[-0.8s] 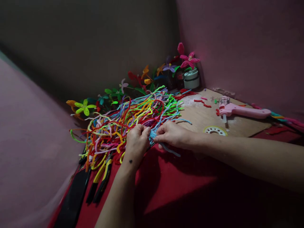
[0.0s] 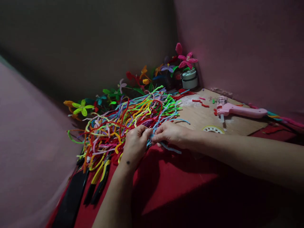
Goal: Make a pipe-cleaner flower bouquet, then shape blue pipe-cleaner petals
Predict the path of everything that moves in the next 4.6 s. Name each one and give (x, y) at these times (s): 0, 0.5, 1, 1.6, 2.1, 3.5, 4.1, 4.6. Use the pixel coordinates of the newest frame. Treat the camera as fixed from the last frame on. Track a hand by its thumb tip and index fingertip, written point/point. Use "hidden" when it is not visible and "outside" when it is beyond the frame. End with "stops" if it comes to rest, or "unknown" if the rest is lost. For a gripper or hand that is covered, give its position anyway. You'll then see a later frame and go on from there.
light blue pipe-cleaner petal with stem: (157, 139) (157, 130) (159, 120) (153, 123) (155, 126) (155, 123) (155, 123) (155, 127)
left hand: (153, 130)/(151, 138) (147, 125)/(145, 121) (160, 133)/(167, 131) (150, 129)/(152, 138) (155, 135)/(150, 145) (155, 132)/(147, 117) (155, 133)/(154, 141) (158, 146)/(155, 154)
right hand: (154, 142)/(159, 145) (154, 129)/(155, 133) (157, 121)/(160, 119) (156, 127)/(156, 127) (158, 130)/(159, 129) (152, 128)/(156, 130) (155, 123)/(157, 126) (154, 128)/(161, 129)

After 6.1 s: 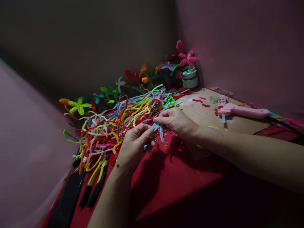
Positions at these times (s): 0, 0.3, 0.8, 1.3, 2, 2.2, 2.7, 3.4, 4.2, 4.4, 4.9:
light blue pipe-cleaner petal with stem: (158, 128) (151, 122) (150, 120) (150, 120) (150, 122) (151, 123) (151, 122) (152, 121) (152, 122) (155, 121) (150, 120)
left hand: (154, 130)/(154, 135) (149, 127)/(148, 130) (151, 127)/(151, 129) (151, 128)/(150, 129) (153, 129)/(150, 132) (154, 130)/(152, 130) (155, 129)/(152, 129) (154, 127)/(153, 126) (155, 127)/(153, 130) (156, 128)/(155, 132) (150, 126)/(152, 130)
right hand: (152, 119)/(161, 126) (151, 128)/(157, 130) (152, 121)/(154, 122) (153, 120)/(155, 121) (152, 126)/(153, 130) (152, 126)/(153, 131) (154, 127)/(153, 132) (155, 125)/(157, 129) (153, 124)/(154, 122) (153, 119)/(157, 121) (152, 121)/(156, 125)

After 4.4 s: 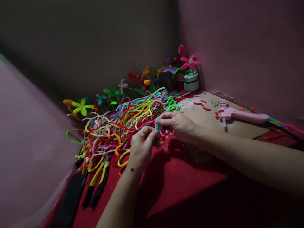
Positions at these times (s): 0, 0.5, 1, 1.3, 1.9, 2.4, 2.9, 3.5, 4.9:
light blue pipe-cleaner petal with stem: (158, 125) (153, 123) (157, 126) (157, 127) (158, 127) (157, 127) (155, 125) (157, 123) (153, 137)
left hand: (158, 131)/(158, 135) (153, 130)/(154, 133) (156, 134)/(157, 137) (156, 133)/(156, 136) (158, 133)/(158, 139) (158, 134)/(158, 141) (157, 131)/(159, 138) (160, 131)/(158, 132) (152, 131)/(152, 135)
right hand: (156, 122)/(159, 125) (155, 125)/(158, 128) (159, 133)/(159, 133) (162, 136)/(162, 137) (157, 124)/(159, 128) (158, 123)/(158, 127) (155, 123)/(156, 132) (155, 124)/(157, 130) (154, 142)/(157, 144)

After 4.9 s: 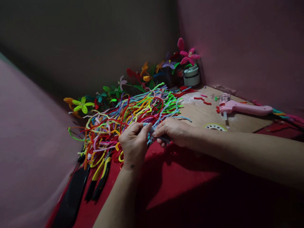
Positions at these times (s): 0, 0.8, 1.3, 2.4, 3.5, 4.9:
light blue pipe-cleaner petal with stem: (152, 131) (159, 116) (162, 111) (156, 121) (157, 128) (159, 117)
left hand: (151, 126)/(151, 129) (166, 127)/(165, 130) (170, 127)/(168, 129) (154, 126)/(158, 127) (157, 124)/(157, 134) (165, 129)/(164, 135)
right hand: (153, 137)/(156, 138) (156, 118)/(158, 121) (158, 112)/(160, 115) (153, 124)/(158, 129) (159, 134)/(160, 139) (156, 119)/(162, 123)

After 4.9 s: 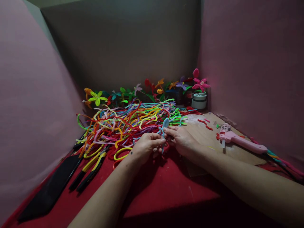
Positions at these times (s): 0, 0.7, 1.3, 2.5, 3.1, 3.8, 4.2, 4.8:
light blue pipe-cleaner petal with stem: (165, 128) (167, 127) (163, 133) (158, 143) (163, 135) (165, 133) (163, 133) (161, 135)
scissors with red and yellow handles: (125, 156) (125, 156) (125, 156) (125, 156) (133, 156) (125, 165) (134, 159) (147, 150)
left hand: (167, 140)/(165, 145) (166, 136)/(165, 141) (162, 135)/(160, 137) (149, 124)/(151, 129) (128, 160)/(132, 159) (117, 166)/(119, 163) unknown
right hand: (162, 128)/(166, 134) (164, 127)/(167, 132) (159, 134)/(161, 137) (157, 146)/(162, 149) (160, 137)/(164, 140) (162, 134)/(165, 136) (162, 134)/(164, 134) (162, 140)/(162, 137)

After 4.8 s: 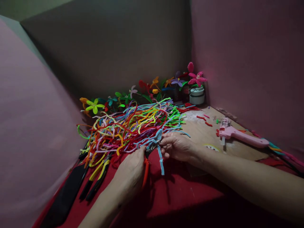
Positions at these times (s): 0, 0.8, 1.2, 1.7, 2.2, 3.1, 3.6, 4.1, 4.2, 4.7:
light blue pipe-cleaner petal with stem: (159, 140) (159, 141) (160, 139) (162, 137) (158, 139) (163, 128) (188, 116) stops
scissors with red and yellow handles: (146, 156) (147, 154) (110, 178) (125, 163) (114, 165) stops
long light blue pipe cleaner: hidden hidden hidden hidden hidden hidden hidden (150, 141) (146, 143) (130, 116)
left hand: (143, 161)/(149, 148) (137, 161)/(140, 161) (113, 181)/(106, 185) (127, 163)/(122, 165) (154, 148)/(156, 148) (166, 133)/(163, 141) (170, 121)/(169, 124) (157, 136)/(156, 139) (154, 133)/(153, 136) (135, 120)/(134, 120)
right hand: (160, 145)/(160, 142) (159, 144)/(162, 142) (159, 141)/(161, 143) (162, 142)/(164, 143) (156, 143)/(159, 144) (161, 154)/(151, 149) (151, 172)/(156, 172) (150, 167)/(153, 169) (150, 162)/(153, 166) (152, 159)/(143, 154)

